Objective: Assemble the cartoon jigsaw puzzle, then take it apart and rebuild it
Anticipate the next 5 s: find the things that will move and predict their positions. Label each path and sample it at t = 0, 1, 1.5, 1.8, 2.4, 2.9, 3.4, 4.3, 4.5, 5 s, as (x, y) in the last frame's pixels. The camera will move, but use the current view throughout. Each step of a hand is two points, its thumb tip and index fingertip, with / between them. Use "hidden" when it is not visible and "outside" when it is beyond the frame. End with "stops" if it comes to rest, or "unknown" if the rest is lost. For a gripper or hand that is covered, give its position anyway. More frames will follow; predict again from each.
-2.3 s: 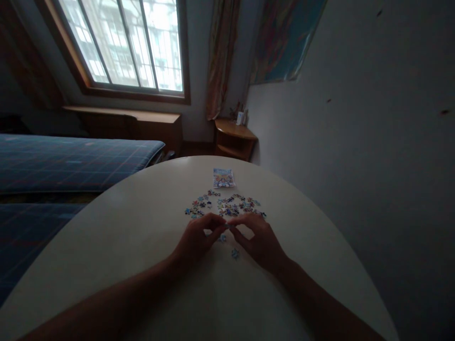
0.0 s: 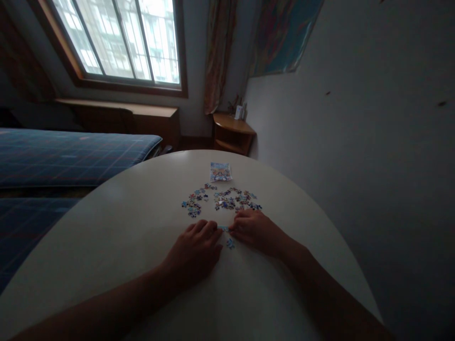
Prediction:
blue patterned puzzle piece: (230, 243) (229, 240) (230, 239) (229, 234) (232, 234) (231, 233) (230, 231) hidden hidden hidden
left hand: (217, 245)/(222, 238) (213, 244)/(223, 235) (214, 246)/(224, 238) (213, 247)/(225, 240) (216, 247)/(229, 237) (219, 251)/(229, 237) (220, 250)/(229, 239) (196, 192)/(195, 188) stops
right hand: (233, 233)/(231, 232) (230, 245)/(230, 236) (233, 245)/(234, 240) (233, 238)/(233, 235) (238, 236)/(236, 229) (236, 235)/(234, 232) (232, 236)/(232, 237) stops

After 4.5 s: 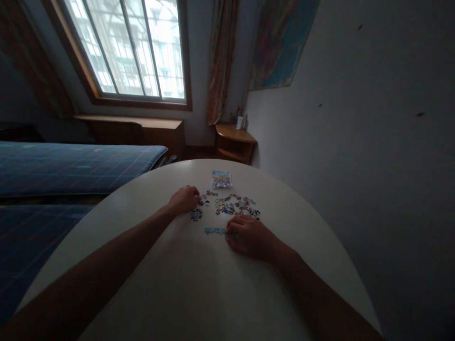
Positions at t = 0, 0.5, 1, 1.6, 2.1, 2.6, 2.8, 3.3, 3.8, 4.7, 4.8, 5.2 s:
blue and white puzzle piece: hidden hidden hidden (216, 197) (216, 223) (218, 227) (218, 231) (219, 235) stops
left hand: (199, 198)/(198, 196) (198, 198)/(198, 197) (219, 201)/(217, 199) (218, 199)/(215, 197) (215, 221)/(215, 220) (213, 229)/(217, 225) (212, 233)/(217, 230) (211, 238)/(215, 233) (213, 242)/(223, 239) (210, 243)/(222, 234) (208, 239)/(218, 230) (206, 236)/(214, 230)
right hand: (230, 240)/(227, 236) (230, 239)/(227, 235) (230, 240)/(227, 236) (230, 240)/(227, 236) (226, 236)/(225, 227) (221, 233)/(220, 227) (221, 236)/(219, 228) (224, 241)/(222, 234) (226, 242)/(224, 233) (228, 244)/(226, 231) (226, 243)/(225, 231) (224, 240)/(222, 234)

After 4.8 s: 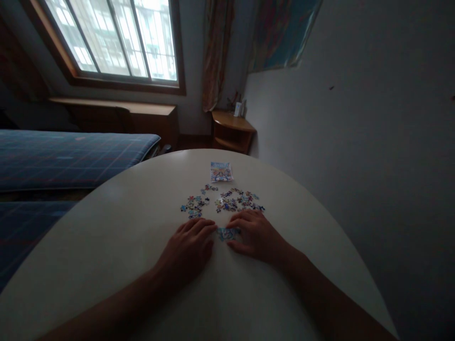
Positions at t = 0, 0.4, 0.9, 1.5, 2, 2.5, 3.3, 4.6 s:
left hand: (209, 239)/(219, 229) (205, 236)/(214, 229) (205, 236)/(214, 228) (208, 236)/(214, 235) (213, 235)/(216, 231) (216, 238)/(217, 237) (215, 231)/(215, 233) (213, 231)/(221, 226)
right hand: (228, 243)/(226, 229) (226, 239)/(223, 233) (219, 238)/(217, 232) (220, 237)/(217, 232) (223, 228)/(222, 221) (222, 231)/(221, 221) (223, 229)/(221, 226) (223, 236)/(224, 228)

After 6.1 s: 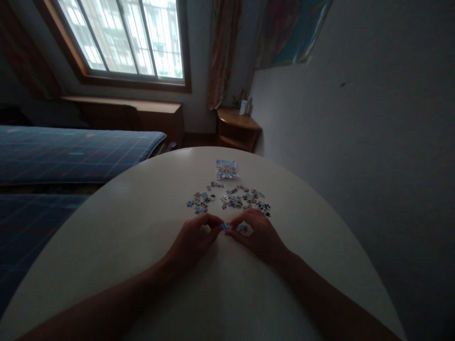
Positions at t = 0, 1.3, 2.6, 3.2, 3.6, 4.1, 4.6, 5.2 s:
left hand: (218, 227)/(222, 226) (209, 237)/(218, 230) (189, 205)/(191, 203) (190, 205)/(193, 201) (197, 207)/(201, 195) (200, 208)/(202, 197) (197, 207)/(202, 200) (204, 215)/(213, 208)
right hand: (227, 230)/(231, 226) (224, 237)/(221, 225) (229, 235)/(224, 230) (231, 234)/(226, 230) (231, 232)/(226, 230) (230, 233)/(225, 230) (231, 233)/(226, 231) (250, 214)/(244, 211)

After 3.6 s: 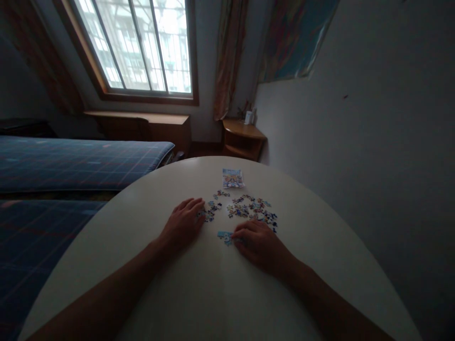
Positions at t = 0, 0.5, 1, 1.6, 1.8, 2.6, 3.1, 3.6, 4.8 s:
blue multicolored puzzle piece: hidden hidden hidden hidden hidden hidden hidden (264, 209) (247, 233)
left hand: (203, 215)/(207, 203) (207, 216)/(209, 205) (204, 215)/(209, 208) (211, 223)/(219, 216) (219, 242)/(231, 234) (219, 245)/(229, 243) (219, 245)/(230, 243) (220, 243)/(228, 244) (223, 248)/(235, 245)
right hand: (237, 241)/(232, 239) (237, 242)/(232, 239) (237, 242)/(232, 240) (256, 223)/(250, 220) (273, 215)/(269, 212) (272, 214)/(271, 211) (257, 217)/(254, 207) (264, 215)/(259, 210) (249, 240)/(245, 238)

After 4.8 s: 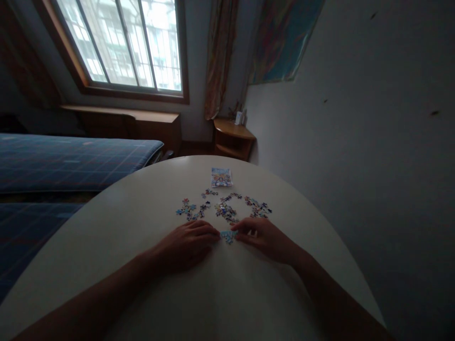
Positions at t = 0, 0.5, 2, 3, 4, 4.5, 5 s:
blue multicolored puzzle piece: (234, 230) (223, 228) (219, 235) (221, 232) (219, 234) (220, 238) (223, 238)
left hand: (210, 246)/(222, 243) (210, 236)/(215, 231) (212, 242)/(218, 242) (211, 237)/(216, 232) (215, 234)/(217, 234) (210, 238)/(218, 236) (213, 247)/(223, 240)
right hand: (236, 237)/(232, 235) (226, 231)/(222, 226) (225, 243)/(222, 239) (222, 233)/(223, 232) (221, 236)/(220, 229) (225, 243)/(222, 236) (229, 245)/(225, 234)

